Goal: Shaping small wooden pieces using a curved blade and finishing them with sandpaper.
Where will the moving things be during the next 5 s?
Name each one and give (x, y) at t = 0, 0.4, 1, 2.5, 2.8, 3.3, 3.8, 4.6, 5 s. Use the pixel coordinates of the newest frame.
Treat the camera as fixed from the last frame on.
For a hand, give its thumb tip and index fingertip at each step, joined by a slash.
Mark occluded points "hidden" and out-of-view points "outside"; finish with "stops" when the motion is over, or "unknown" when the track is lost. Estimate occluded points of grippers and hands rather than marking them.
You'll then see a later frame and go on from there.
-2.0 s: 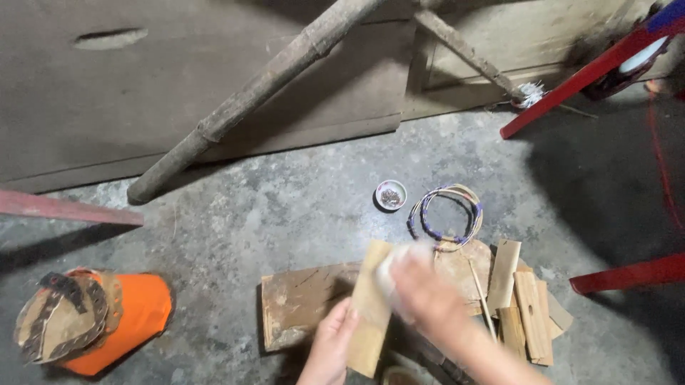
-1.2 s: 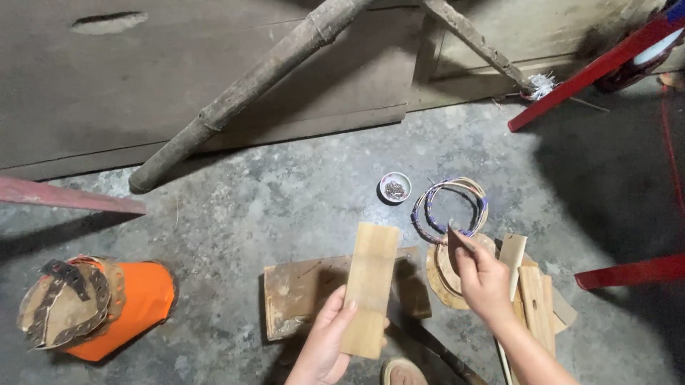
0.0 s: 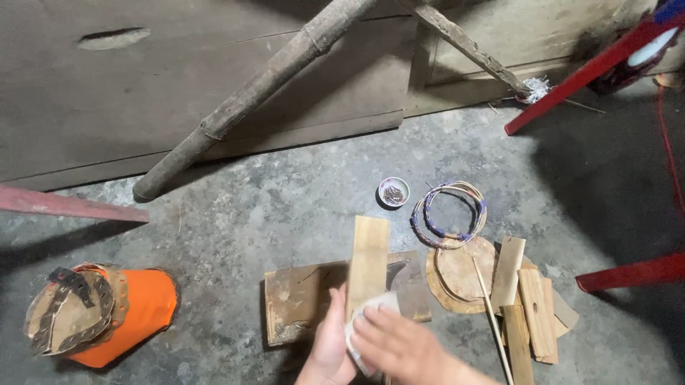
wide pale wooden slat: (367, 280) (385, 305) (381, 284) (397, 303) (407, 296) (406, 311) (374, 319) (368, 335) (369, 308)
maroon sandpaper with white back: (369, 324) (402, 262) (373, 314) (435, 338) (443, 338) (448, 345) (435, 322) (383, 287) (373, 300)
left hand: (335, 288)/(368, 277) (333, 302)/(384, 294) (322, 297)/(371, 292) (356, 329)/(354, 299) (327, 314)/(339, 304) (331, 315)/(352, 319) (356, 326)/(379, 313) (370, 309)/(378, 305) (360, 316)/(362, 304)
right hand: (368, 349)/(360, 325) (395, 290)/(387, 267) (380, 344)/(367, 316) (424, 289)/(423, 308) (441, 283)/(447, 313) (439, 297)/(435, 319) (421, 285)/(409, 280) (387, 311)/(380, 300) (390, 307)/(380, 298)

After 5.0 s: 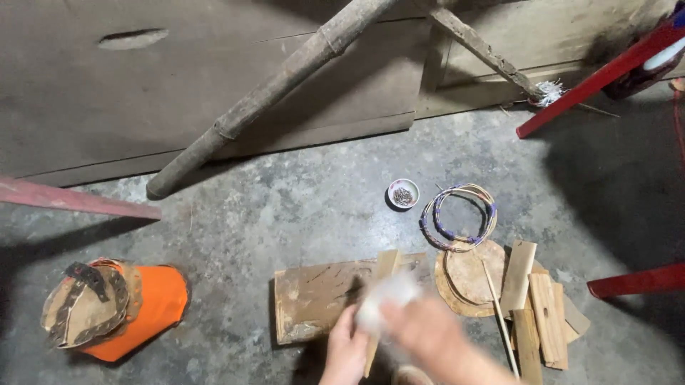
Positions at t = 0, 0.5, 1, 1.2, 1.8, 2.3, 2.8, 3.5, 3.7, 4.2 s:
wide pale wooden slat: (379, 308) (318, 291) (312, 292) stops
maroon sandpaper with white back: (386, 301) (434, 270) (444, 283) (461, 277) (440, 283) (467, 282) (442, 278) (442, 278) (444, 264) (466, 273)
narrow wooden slat with dark knot: (547, 318) (547, 318) (547, 318) (547, 318) (547, 318) (547, 318) (546, 313) (402, 312) (379, 306) (373, 305)
left hand: (369, 316)/(371, 304) (316, 312)/(304, 289) (364, 310)/(361, 303) (386, 298)/(379, 294) (379, 299)/(375, 297) (366, 317)/(363, 313) (368, 335)/(366, 333) (398, 324)/(403, 311) (366, 310)/(373, 297) (372, 320)/(372, 295)
right hand: (400, 308)/(390, 298) (440, 293)/(431, 278) (447, 303)/(447, 296) (458, 305)/(460, 293) (432, 315)/(433, 298) (462, 320)/(461, 307) (537, 319)/(550, 322) (410, 311)/(405, 303) (443, 273)/(437, 252) (463, 266)/(469, 270)

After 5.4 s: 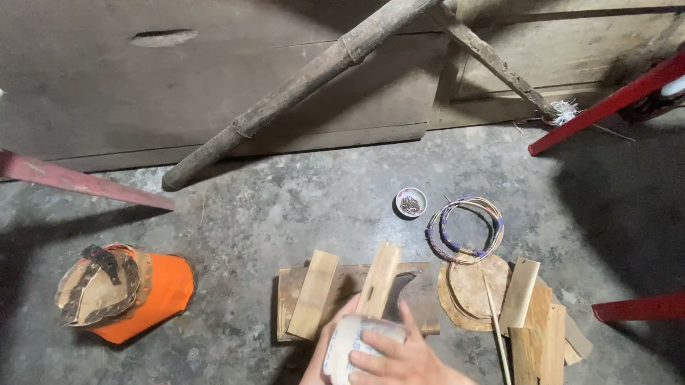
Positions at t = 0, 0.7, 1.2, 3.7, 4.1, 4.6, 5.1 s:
maroon sandpaper with white back: (362, 346) (417, 263) (359, 338) (419, 266) (460, 249) (363, 335) (382, 302)
narrow wooden slat with dark knot: (374, 299) (380, 322) (381, 309) (374, 323) (368, 313) (364, 302) (374, 321)
left hand: (363, 308)/(376, 316) (375, 331)/(395, 327) (360, 328)/(389, 332) (366, 328)/(380, 323) (361, 314)/(370, 299) (345, 308)/(356, 298) (358, 316)/(374, 310)
right hand: (404, 307)/(395, 292) (396, 285)/(414, 284) (372, 351)/(367, 337) (417, 293)/(421, 265) (457, 282)/(452, 257) (369, 372)/(391, 323) (402, 334)/(385, 310)

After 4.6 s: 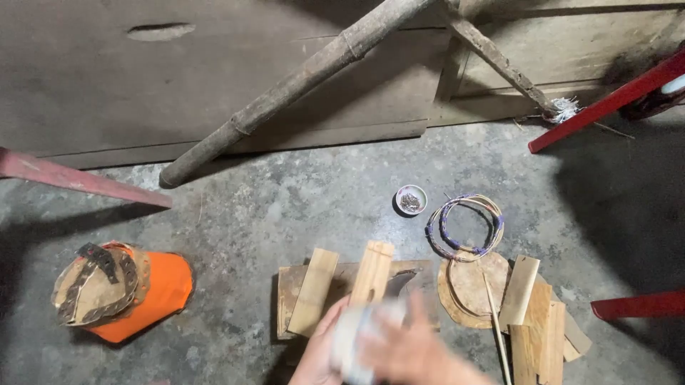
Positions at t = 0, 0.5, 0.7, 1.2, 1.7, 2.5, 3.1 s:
maroon sandpaper with white back: (365, 336) (384, 302) (450, 258) (539, 327) (502, 345) (518, 343) (464, 368)
narrow wooden slat with dark knot: (365, 303) (375, 322) (375, 325) (344, 293) (342, 295) (347, 292) (347, 292)
grey-beige wooden slat: (519, 292) (519, 292) (519, 292) (519, 292) (523, 288) (528, 265) (388, 314)
left hand: (346, 309)/(357, 298) (359, 317)/(375, 311) (357, 319)/(366, 310) (341, 310)/(332, 290) (351, 340)/(345, 323) (366, 346)/(365, 333) (377, 333)/(383, 315)
right hand: (371, 373)/(392, 323) (403, 334)/(386, 310) (449, 294)/(433, 270) (560, 310)/(547, 308) (508, 307)/(520, 311) (503, 295)/(508, 285) (420, 335)/(425, 332)

